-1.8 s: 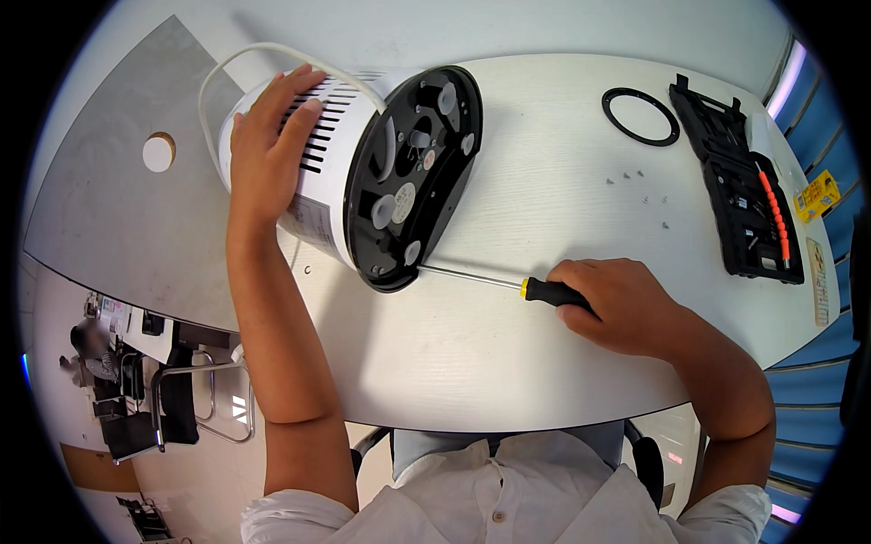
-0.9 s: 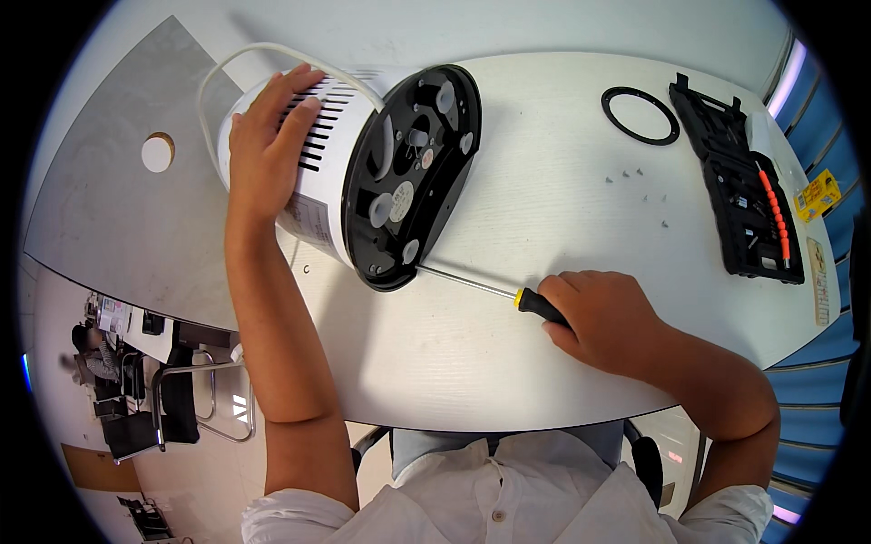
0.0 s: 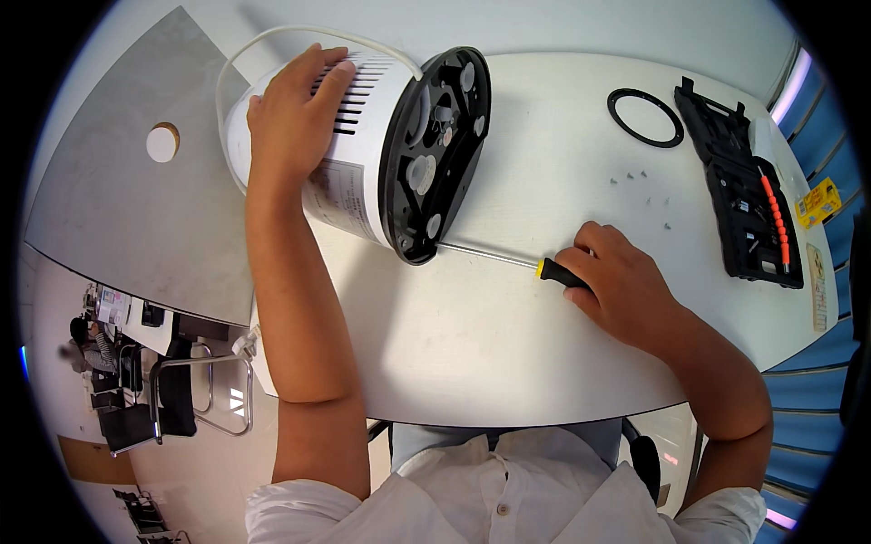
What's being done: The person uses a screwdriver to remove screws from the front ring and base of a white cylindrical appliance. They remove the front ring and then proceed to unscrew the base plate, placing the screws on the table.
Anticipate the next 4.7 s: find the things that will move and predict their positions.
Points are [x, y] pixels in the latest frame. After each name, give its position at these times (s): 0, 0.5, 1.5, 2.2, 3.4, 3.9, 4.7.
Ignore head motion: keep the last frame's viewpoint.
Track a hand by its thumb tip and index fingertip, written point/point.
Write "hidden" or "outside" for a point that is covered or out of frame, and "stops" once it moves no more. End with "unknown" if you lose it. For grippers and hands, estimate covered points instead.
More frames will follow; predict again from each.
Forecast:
black and yellow screwdriver: [542, 268] [542, 268] [543, 263] [543, 255] [544, 251] [545, 250] [549, 260]
left hand: [342, 66]/[340, 56] [347, 77]/[327, 58] [361, 53]/[353, 53] [361, 54]/[352, 53] stops
right hand: [574, 295]/[568, 268] [572, 293]/[572, 267] [569, 284]/[585, 274] [574, 279]/[587, 260] [587, 262]/[589, 253] [593, 270]/[592, 248] [584, 281]/[590, 254]

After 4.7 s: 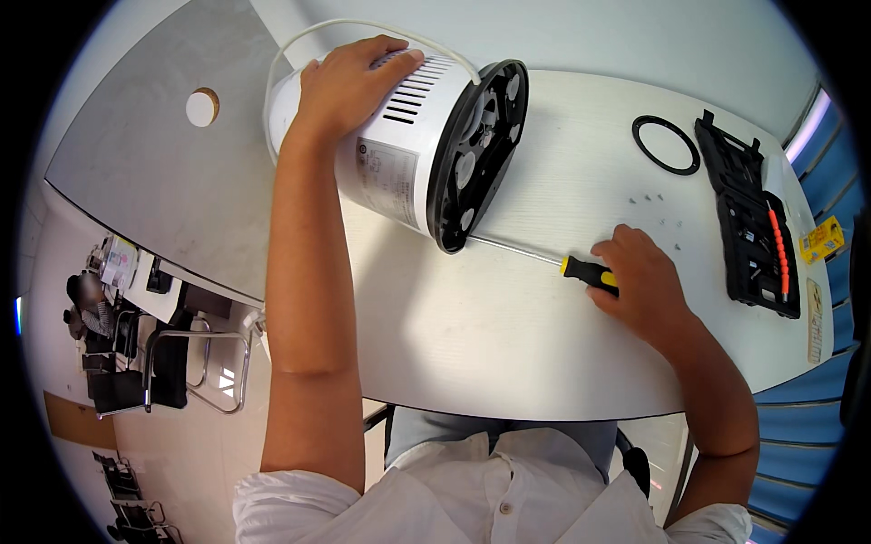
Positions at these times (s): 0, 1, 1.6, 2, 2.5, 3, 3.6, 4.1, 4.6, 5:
black and yellow screwdriver: [566, 267] [568, 259] [576, 254] [592, 257] [622, 263] [699, 163] [691, 171] [647, 243] [674, 243] [671, 246]
small silver screw: hidden hidden [464, 234] [477, 248] [491, 265] [524, 242] [562, 215] [562, 215] [583, 214] [570, 230]
left hand: [415, 58]/[398, 52] [415, 60]/[397, 55] [383, 49]/[375, 48] [364, 192]/[362, 179] [490, 283]/[480, 267] [554, 217]/[560, 211] [439, 192]/[455, 158] [372, 67]/[375, 57] stops
right hand: [596, 290]/[604, 265] [595, 286]/[605, 262] [611, 273]/[613, 256] [627, 274]/[633, 261] [661, 274]/[657, 265] [717, 193]/[715, 193] [707, 202]/[703, 198] [680, 256]/[679, 248] [705, 260]/[705, 249] [701, 262]/[701, 241]

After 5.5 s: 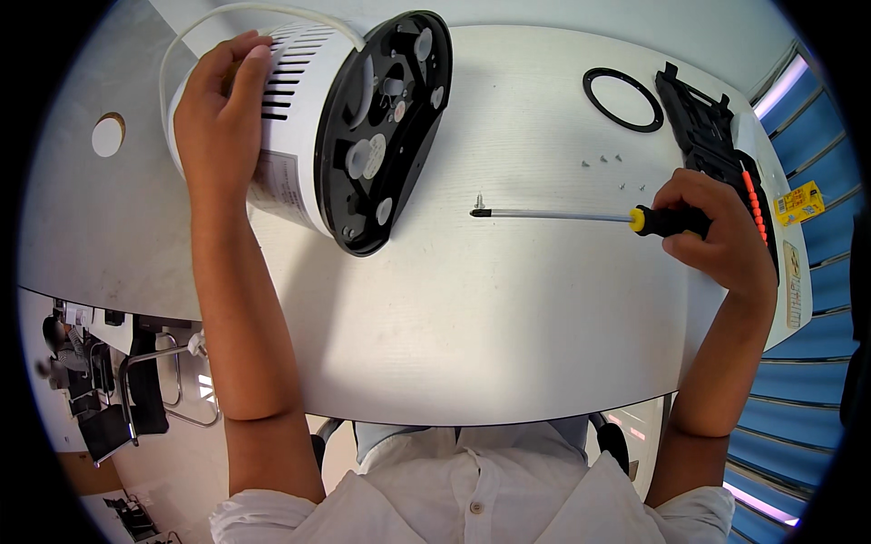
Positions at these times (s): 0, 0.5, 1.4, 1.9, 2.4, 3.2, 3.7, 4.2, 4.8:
black and yellow screwdriver: [637, 219] [634, 224] [639, 211] [663, 165] [663, 124] [509, 260] [506, 268] [499, 266] [498, 264]
small silver screw: [479, 203] [478, 210] [489, 199] [525, 163] [529, 157] stops
left hand: [256, 52]/[258, 37] [243, 52]/[247, 41] [460, 192]/[486, 179] [517, 170]/[513, 168] [524, 165]/[529, 158] [258, 30]/[272, 10] [246, 44]/[252, 34] [250, 58]/[279, 34] [248, 59]/[273, 36]
right hand: [674, 244]/[668, 215] [675, 247]/[667, 219] [676, 236]/[669, 211] [685, 194]/[682, 177] [678, 160]/[678, 146] [553, 287]/[548, 271] [553, 293]/[546, 276] [548, 290]/[541, 277] [544, 289]/[539, 277]

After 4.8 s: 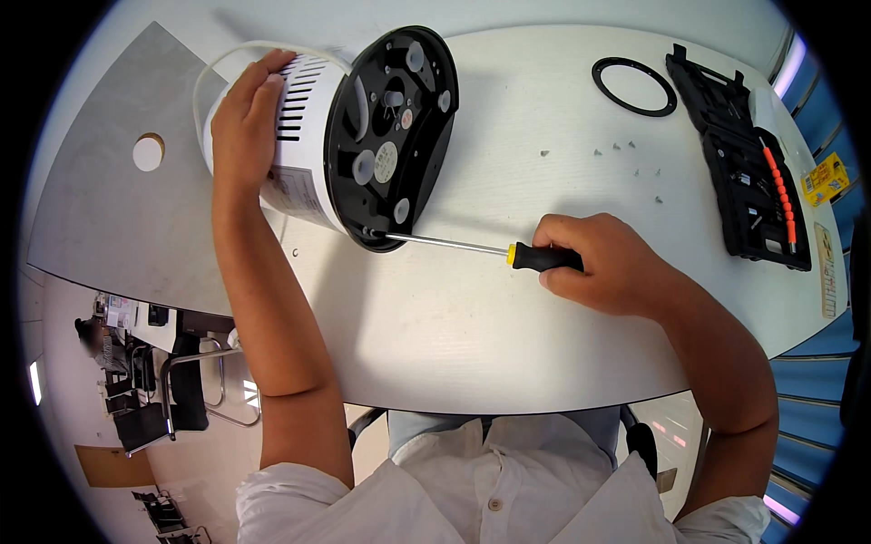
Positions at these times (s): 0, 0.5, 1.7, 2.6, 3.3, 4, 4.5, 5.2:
right hand: [557, 277]/[554, 266] [554, 276]/[566, 276] [536, 289]/[555, 280] [559, 275]/[557, 245] [558, 270]/[562, 241] [557, 270]/[571, 252] stops

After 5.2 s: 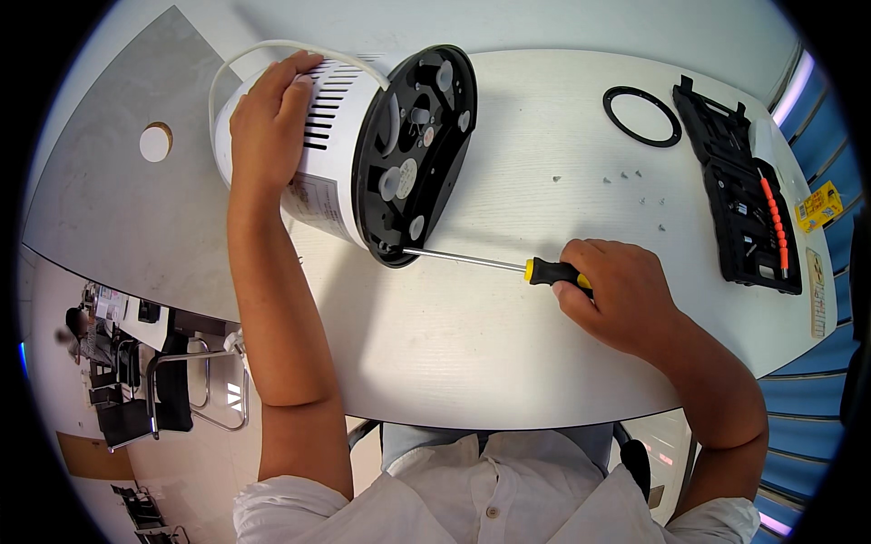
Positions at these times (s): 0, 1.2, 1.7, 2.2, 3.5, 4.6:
right hand: [567, 289]/[578, 276] [561, 291]/[579, 296] [558, 296]/[567, 271] [559, 292]/[569, 265] stops

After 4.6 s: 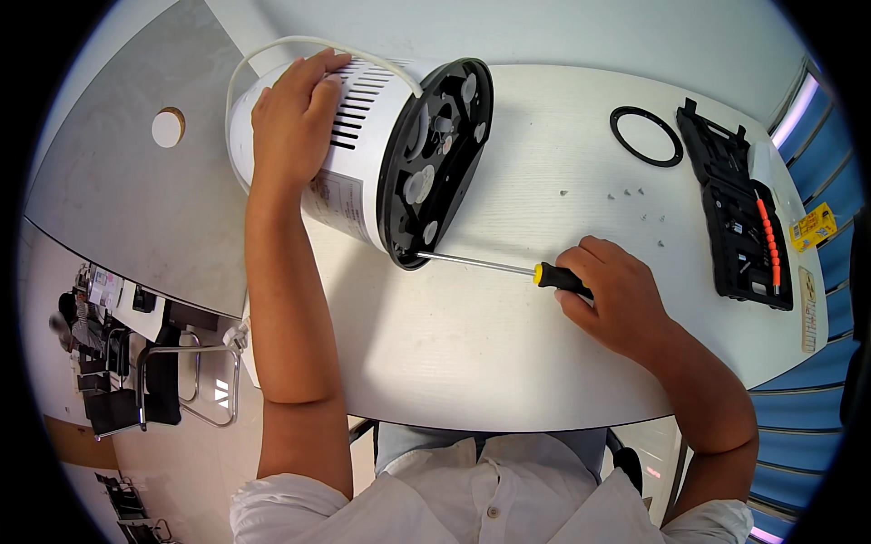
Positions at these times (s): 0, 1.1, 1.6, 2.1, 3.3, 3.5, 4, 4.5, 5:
black and yellow screwdriver: [538, 273] [535, 279] [537, 277] [563, 267] [656, 204] [666, 186] [540, 264] [526, 277] [526, 279]
small silver screw: hidden hidden hidden [428, 250] hidden hidden [566, 194] stops
left hand: [327, 80]/[343, 62] [326, 80]/[343, 63] [326, 79]/[345, 62] [324, 81]/[339, 62] [541, 204]/[540, 199] [550, 204]/[549, 200] [316, 64]/[323, 60] [341, 83]/[333, 55] [339, 86]/[333, 63]
right hand: [566, 295]/[569, 273] [561, 306]/[570, 280] [564, 297]/[573, 275] [596, 280]/[602, 264] [681, 234]/[687, 214] [678, 219]/[686, 201] [564, 286]/[567, 276] [550, 299]/[556, 283] [550, 299]/[556, 283]

